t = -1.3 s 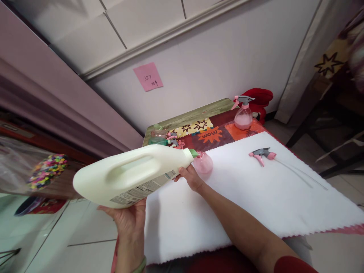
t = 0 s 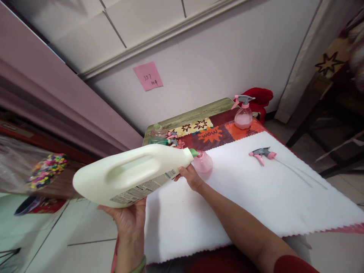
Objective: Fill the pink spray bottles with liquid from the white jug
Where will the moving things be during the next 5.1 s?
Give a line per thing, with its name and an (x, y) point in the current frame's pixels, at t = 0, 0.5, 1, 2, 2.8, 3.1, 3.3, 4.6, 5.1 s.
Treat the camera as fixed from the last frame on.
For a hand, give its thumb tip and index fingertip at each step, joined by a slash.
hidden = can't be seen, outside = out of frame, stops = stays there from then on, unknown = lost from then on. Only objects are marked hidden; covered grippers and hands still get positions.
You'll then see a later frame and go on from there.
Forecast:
white plastic jug: (135, 174) (135, 174) (135, 174) (135, 174) (137, 173) (146, 176) (144, 177) (138, 172) (138, 172)
left hand: (87, 207)/(110, 176) (87, 207)/(111, 175) (88, 206)/(109, 177) (89, 206)/(111, 176) (93, 205)/(113, 177) (111, 203)/(124, 180) (120, 197)/(129, 180) (195, 194)/(188, 184) (217, 172)/(195, 160)
right hand: (177, 168)/(171, 165) (177, 168)/(171, 164) (177, 168)/(171, 166) (177, 168)/(171, 163) (176, 169)/(172, 163) (169, 179)/(170, 163) (162, 182)/(166, 166) (148, 190)/(153, 165) (273, 151)/(276, 148)

